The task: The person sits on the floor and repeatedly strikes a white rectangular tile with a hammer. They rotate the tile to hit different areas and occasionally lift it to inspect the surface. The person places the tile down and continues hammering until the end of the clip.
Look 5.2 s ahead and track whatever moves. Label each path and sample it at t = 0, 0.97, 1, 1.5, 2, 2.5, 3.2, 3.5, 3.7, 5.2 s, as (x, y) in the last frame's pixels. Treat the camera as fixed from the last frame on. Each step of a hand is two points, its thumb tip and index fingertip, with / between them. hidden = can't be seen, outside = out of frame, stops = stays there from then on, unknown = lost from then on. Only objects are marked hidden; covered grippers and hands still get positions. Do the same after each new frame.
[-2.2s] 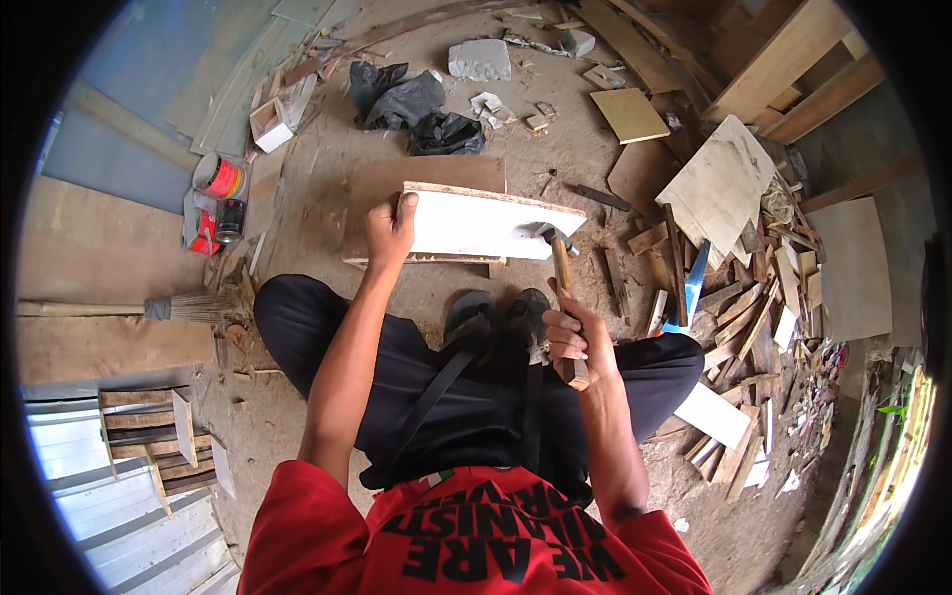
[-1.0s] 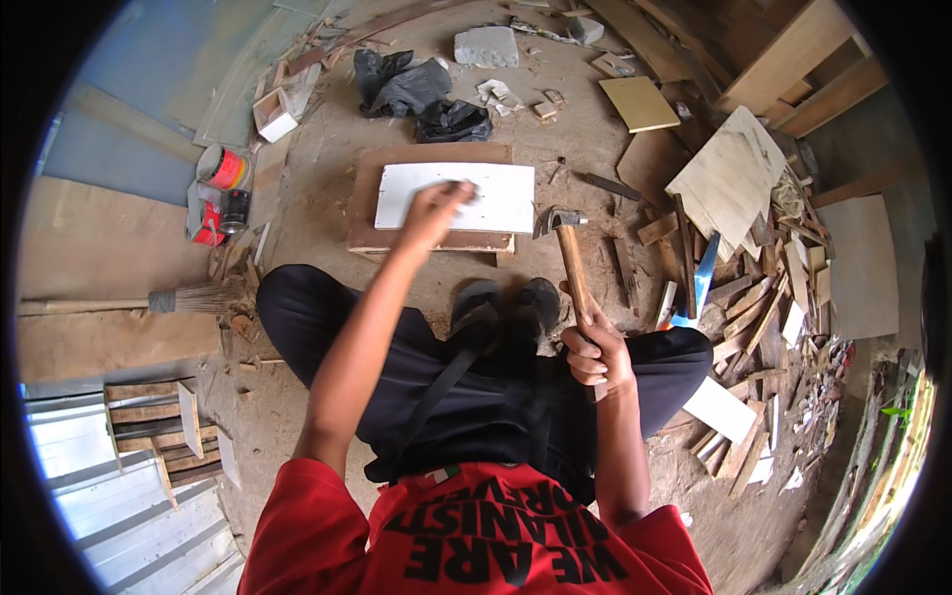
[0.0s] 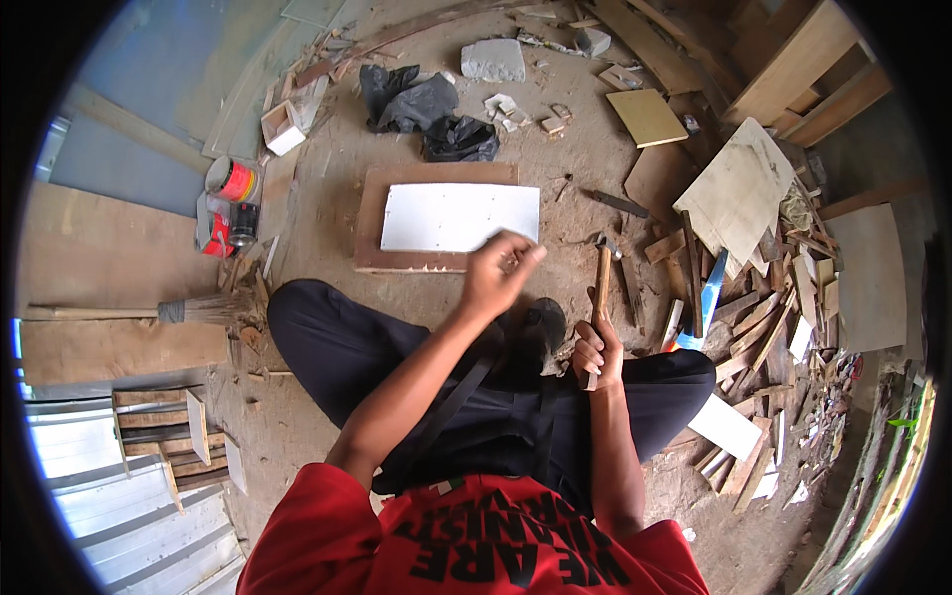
white rectangular tile: (460, 217) (465, 218) (467, 220) (471, 187) (466, 187) (460, 194) (479, 217) stops
claw hammer with wooden handle: (601, 295) (596, 298) (596, 300) (599, 305) (599, 307) (594, 312) (593, 320) (592, 318) (590, 317) (496, 204)
left hand: (539, 248)/(533, 249) (478, 266)/(473, 189) (480, 262)/(474, 191) (475, 151)/(461, 151) (450, 171)/(448, 149) (394, 172)/(388, 170) (451, 208)/(430, 202) (527, 261)/(529, 221) (492, 207)/(482, 174) (458, 212)/(452, 187)
right hand: (603, 318)/(592, 291) (597, 307)/(588, 289) (596, 309)/(588, 292) (599, 309)/(592, 296) (594, 312)/(596, 311) (590, 316)/(587, 304) (586, 320)/(589, 322) (585, 321)/(588, 325) (583, 322)/(583, 318) (499, 230)/(507, 202)

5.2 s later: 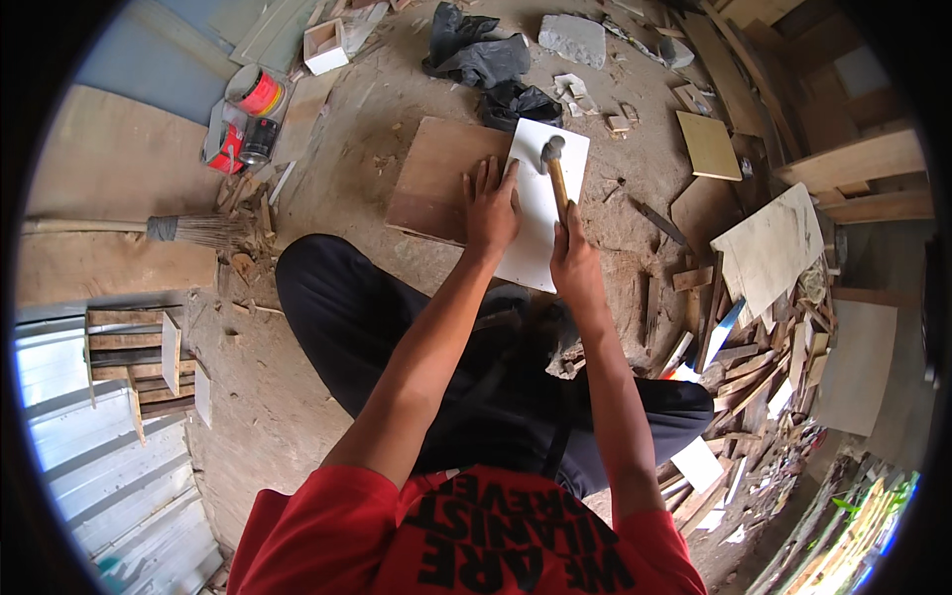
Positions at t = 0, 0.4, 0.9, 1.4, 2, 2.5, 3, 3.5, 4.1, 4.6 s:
claw hammer with wooden handle: (561, 196) (561, 193) (564, 200) (540, 184) (537, 187) (562, 226) (579, 208) (585, 191) (583, 247) (575, 220)
right hand: (557, 224)/(572, 198) (558, 222)/(573, 198) (560, 235)/(575, 208) (538, 217)/(551, 194) (534, 220)/(550, 197) (561, 259)/(579, 228) (574, 241)/(593, 216) (580, 224)/(596, 201) (577, 287)/(597, 258) (570, 263)/(585, 236)

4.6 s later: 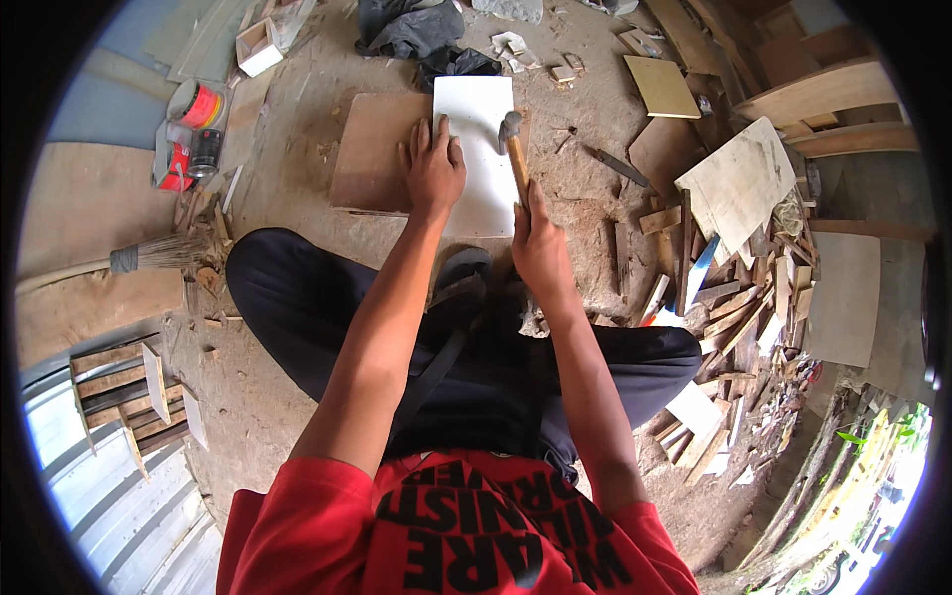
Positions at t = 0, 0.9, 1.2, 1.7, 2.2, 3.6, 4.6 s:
white rectangular tile: (474, 153) (474, 153) (474, 153) (474, 153) (472, 153) (420, 179) (422, 178)
claw hammer with wooden handle: (521, 173) (516, 182) (519, 218) (600, 270) (598, 266) (521, 220) (526, 233)
left hand: (456, 143)/(444, 118) (457, 142)/(445, 117) (456, 144)/(443, 120) (543, 236)/(546, 217) (501, 161)/(493, 130) (450, 146)/(424, 119) (453, 142)/(428, 118)
right hand: (521, 217)/(534, 187) (514, 226)/(532, 194) (518, 257)/(534, 229) (583, 277)/(569, 288) (579, 274)/(568, 284) (521, 263)/(536, 228) (524, 277)/(539, 243)

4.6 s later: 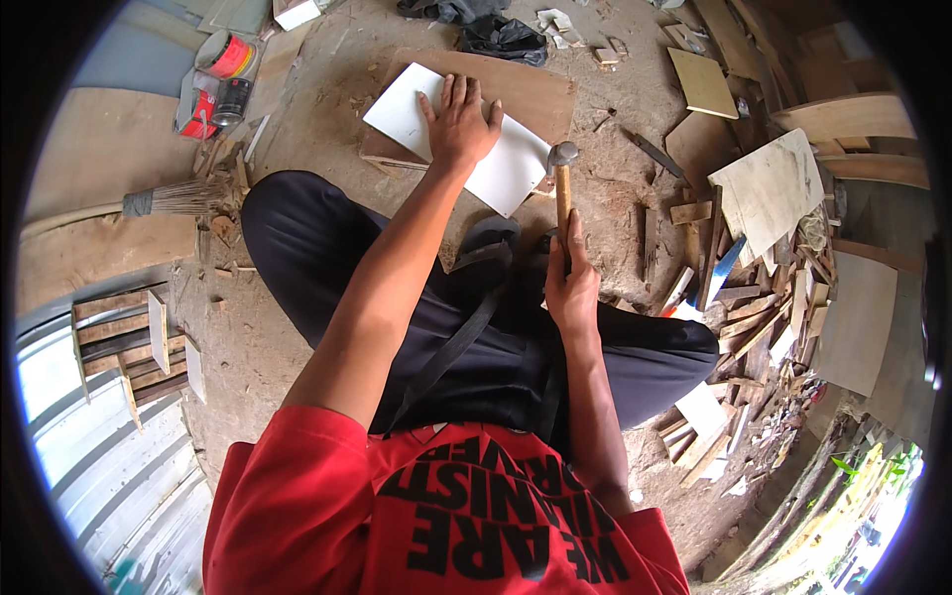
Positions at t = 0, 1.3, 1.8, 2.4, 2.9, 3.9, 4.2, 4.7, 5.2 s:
white rectangular tile: (458, 137) (458, 137) (458, 137) (458, 137) (457, 123) (472, 123) (469, 121) (472, 119) (475, 125)
claw hammer with wooden handle: (564, 202) (549, 214) (552, 210) (608, 256) (595, 230) (569, 187) (576, 216) (590, 231) (534, 172)
left hand: (494, 106)/(470, 79) (496, 107)/(471, 81) (496, 107)/(472, 79) (577, 232)/(585, 208) (508, 181)/(526, 103) (527, 112)/(520, 82) (521, 117)/(516, 89) (501, 150)/(495, 75) (483, 114)/(453, 75)
right hand: (556, 247)/(576, 214) (545, 255)/(562, 219) (549, 253)/(566, 220) (599, 264)/(593, 264) (576, 260)/(593, 241) (560, 240)/(581, 199) (567, 258)/(592, 223) (576, 260)/(601, 236) (533, 228)/(550, 183)

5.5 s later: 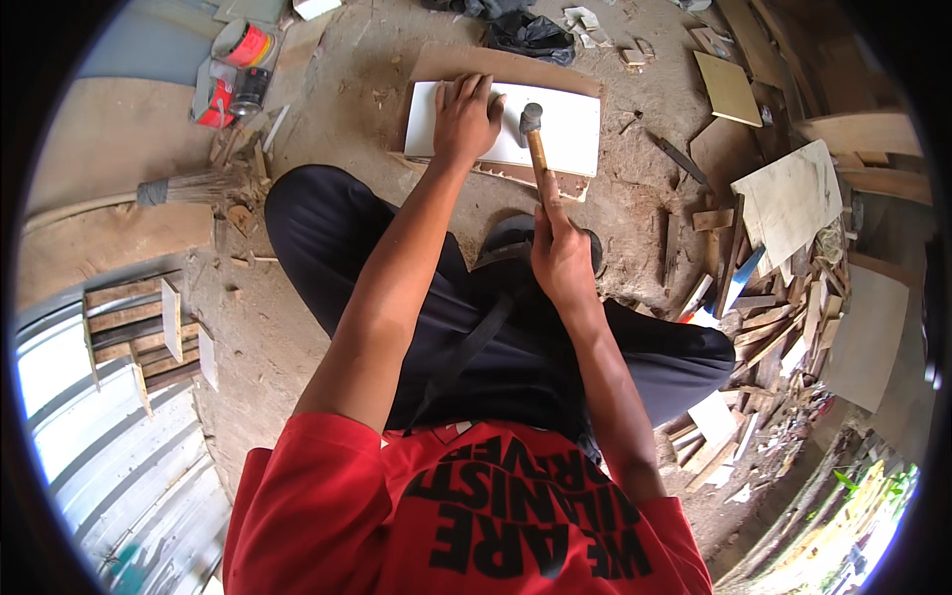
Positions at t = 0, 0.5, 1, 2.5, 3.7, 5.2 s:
claw hammer with wooden handle: (540, 164) (540, 176) (538, 180) (541, 160) (623, 159) (667, 223)
left hand: (503, 101)/(488, 76) (506, 102)/(491, 79) (506, 101)/(491, 79) (494, 110)/(489, 85) (563, 157)/(566, 125) (503, 112)/(488, 89)
right hand: (542, 219)/(555, 175) (545, 224)/(556, 181) (543, 227)/(554, 184) (546, 210)/(557, 169) (613, 196)/(630, 168) (639, 245)/(669, 226)

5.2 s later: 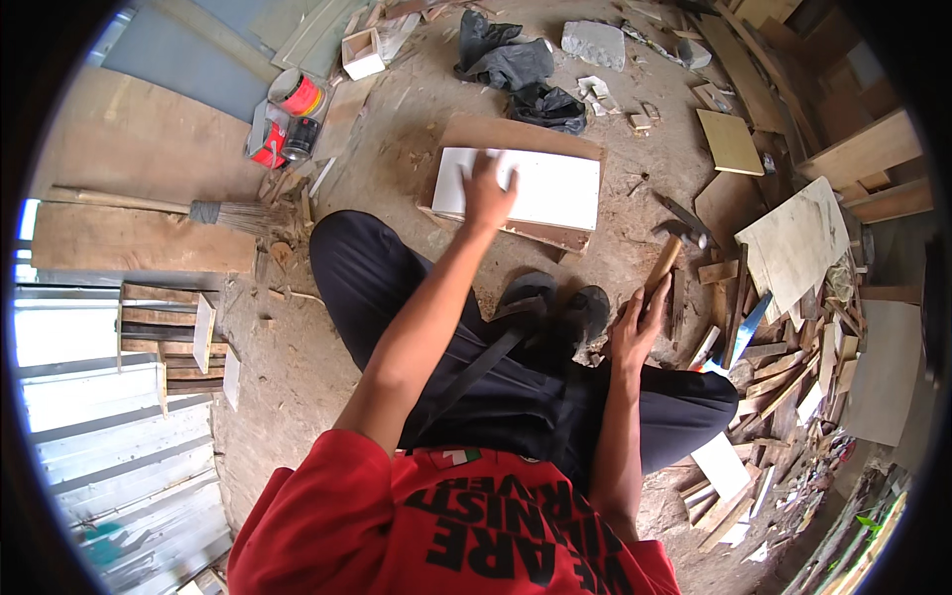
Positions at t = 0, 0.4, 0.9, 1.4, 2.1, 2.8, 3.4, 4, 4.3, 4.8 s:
claw hammer with wooden handle: (662, 268) (519, 190) (515, 183) (509, 182) (503, 166) (515, 184) (521, 192) (520, 193) (564, 213) (642, 269)
left hand: (517, 176)/(504, 155) (463, 166)/(444, 149) (465, 167)/(445, 151) (465, 168)/(444, 151) (465, 165)/(448, 151) (466, 169)/(447, 152) (469, 166)/(448, 148) (471, 170)/(440, 151) (492, 195)/(450, 148) (518, 238)/(541, 173)
right hand: (636, 290)/(665, 271) (527, 226)/(531, 187) (521, 220)/(524, 185) (517, 214)/(520, 175) (505, 198)/(510, 165) (522, 223)/(526, 185) (529, 228)/(533, 193) (524, 234)/(531, 199) (559, 255)/(577, 228) (617, 285)/(623, 289)

